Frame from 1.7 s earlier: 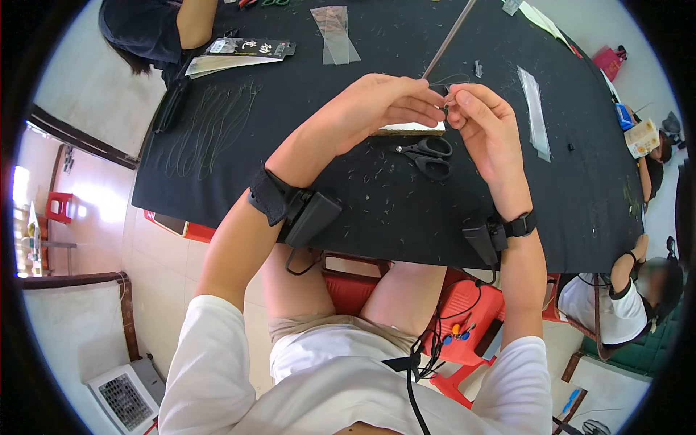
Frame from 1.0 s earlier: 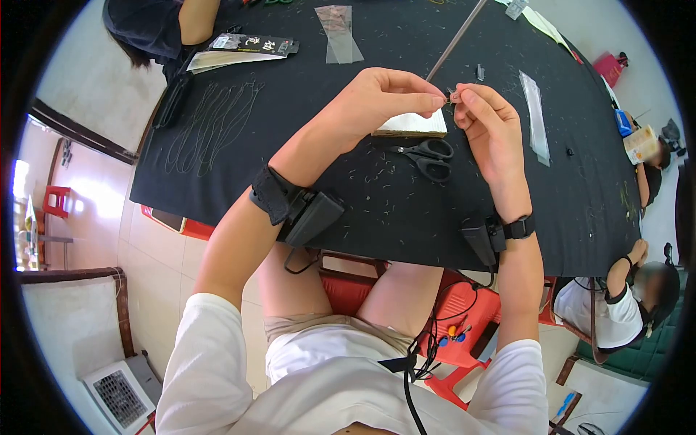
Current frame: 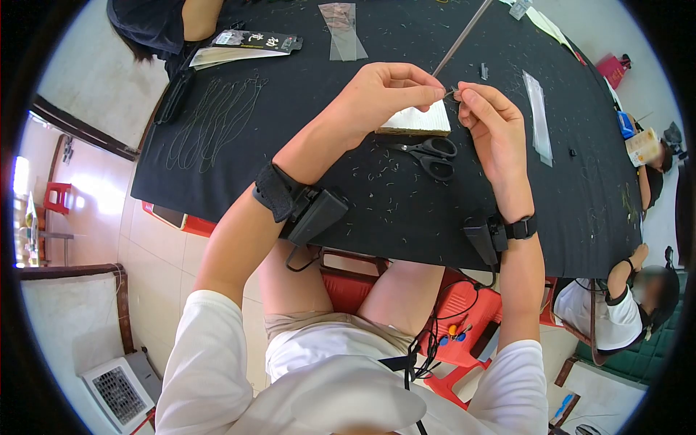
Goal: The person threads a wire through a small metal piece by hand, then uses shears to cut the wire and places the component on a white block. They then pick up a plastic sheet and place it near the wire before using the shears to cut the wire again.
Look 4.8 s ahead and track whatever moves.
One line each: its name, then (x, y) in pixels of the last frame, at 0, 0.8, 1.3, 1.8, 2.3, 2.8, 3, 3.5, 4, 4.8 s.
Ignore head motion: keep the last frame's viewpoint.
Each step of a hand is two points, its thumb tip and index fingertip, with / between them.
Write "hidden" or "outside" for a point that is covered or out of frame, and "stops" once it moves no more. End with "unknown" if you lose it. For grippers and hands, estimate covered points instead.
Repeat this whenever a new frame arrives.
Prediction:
left hand: (436, 96)/(439, 96) (438, 100)/(440, 98) (441, 107)/(443, 103) (441, 109)/(443, 105) (438, 110)/(434, 106) (435, 103)/(434, 99) stops
right hand: (473, 96)/(463, 86) (463, 99)/(464, 88) (462, 100)/(463, 89) (459, 101)/(463, 90) (451, 106)/(456, 91) (460, 100)/(453, 97) stops

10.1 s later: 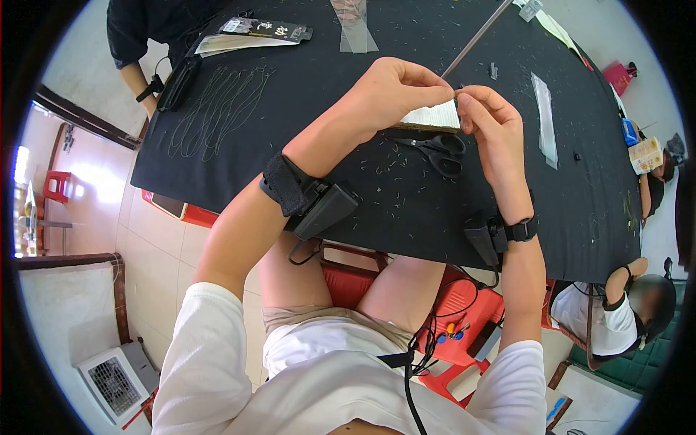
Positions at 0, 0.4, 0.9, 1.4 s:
small metal fishing hook: (456, 95) (457, 95) (451, 103) (433, 123)
thin dark wire: (456, 91) (457, 92) (451, 90) (444, 116)
left hand: (451, 94)/(447, 96) (451, 96)/(448, 97) (447, 82)/(444, 94) (457, 107)/(455, 101)
right hand: (465, 99)/(458, 93) (467, 100)/(459, 92) (461, 104)/(457, 98) (442, 131)/(441, 126)

